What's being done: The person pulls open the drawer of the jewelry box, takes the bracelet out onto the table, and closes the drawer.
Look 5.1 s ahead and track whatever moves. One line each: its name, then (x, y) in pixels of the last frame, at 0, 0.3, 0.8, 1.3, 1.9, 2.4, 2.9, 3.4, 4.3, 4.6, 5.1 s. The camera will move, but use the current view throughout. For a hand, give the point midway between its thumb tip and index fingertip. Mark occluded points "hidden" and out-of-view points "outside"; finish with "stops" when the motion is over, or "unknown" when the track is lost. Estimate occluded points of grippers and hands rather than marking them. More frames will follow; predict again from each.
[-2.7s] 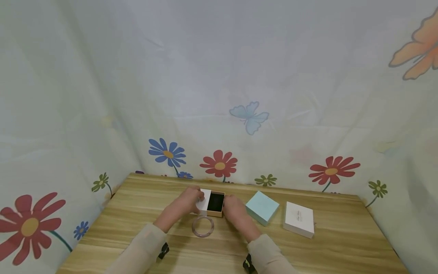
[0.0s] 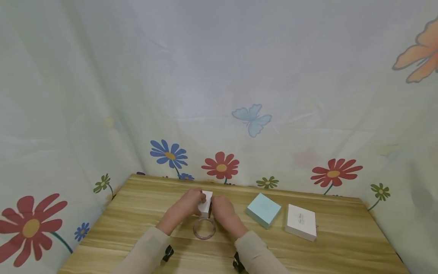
right hand: (210, 203) (208, 202) (210, 206) (217, 210) (222, 216) (220, 214) (220, 216) (222, 216) (225, 218) (224, 220) (227, 222)

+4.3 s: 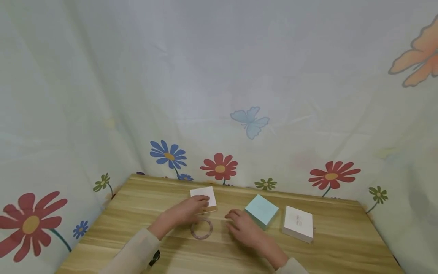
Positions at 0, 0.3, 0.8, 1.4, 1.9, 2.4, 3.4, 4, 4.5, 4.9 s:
left hand: (202, 210) (200, 209) (199, 207) (204, 205) (204, 206) (205, 205) (240, 210) (250, 210) (263, 215) (260, 218)
right hand: (222, 218) (222, 221) (224, 222) (224, 221) (227, 224) (226, 222) (250, 210) (264, 206) (268, 208) (267, 211)

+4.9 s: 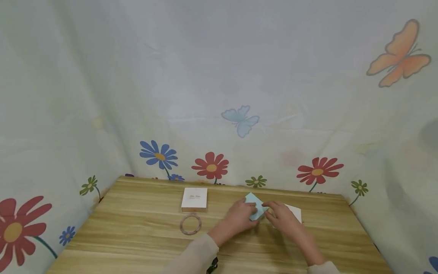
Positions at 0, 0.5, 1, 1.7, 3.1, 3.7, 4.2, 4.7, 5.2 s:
light blue jewelry box: (254, 207) (244, 209) (238, 206) stops
left hand: (252, 214) (238, 213) (231, 209) (232, 209) (231, 211) (232, 211) stops
right hand: (258, 207) (255, 207) (252, 209) (245, 206) stops

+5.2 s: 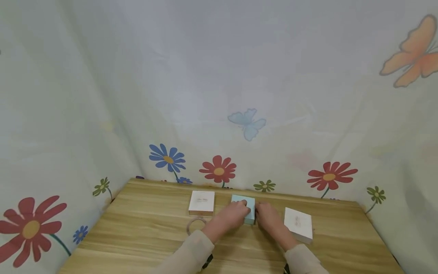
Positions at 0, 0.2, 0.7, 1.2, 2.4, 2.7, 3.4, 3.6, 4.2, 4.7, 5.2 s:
right hand: (251, 210) (251, 211) (252, 211) (256, 212) (266, 214) (267, 214) (268, 213) (269, 214) stops

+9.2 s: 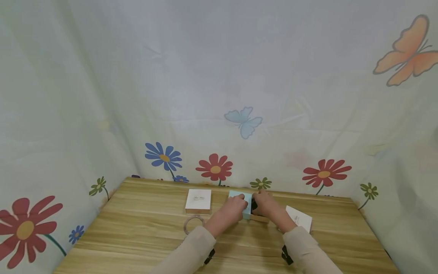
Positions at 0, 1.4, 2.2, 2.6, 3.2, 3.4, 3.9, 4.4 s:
purple bangle bracelet: (255, 204) (255, 204) (255, 205) (254, 207) (252, 209) (252, 212) (252, 217) (250, 220)
right hand: (248, 204) (247, 203) (247, 203) (247, 207) (244, 210) (245, 212) (244, 216) (244, 220)

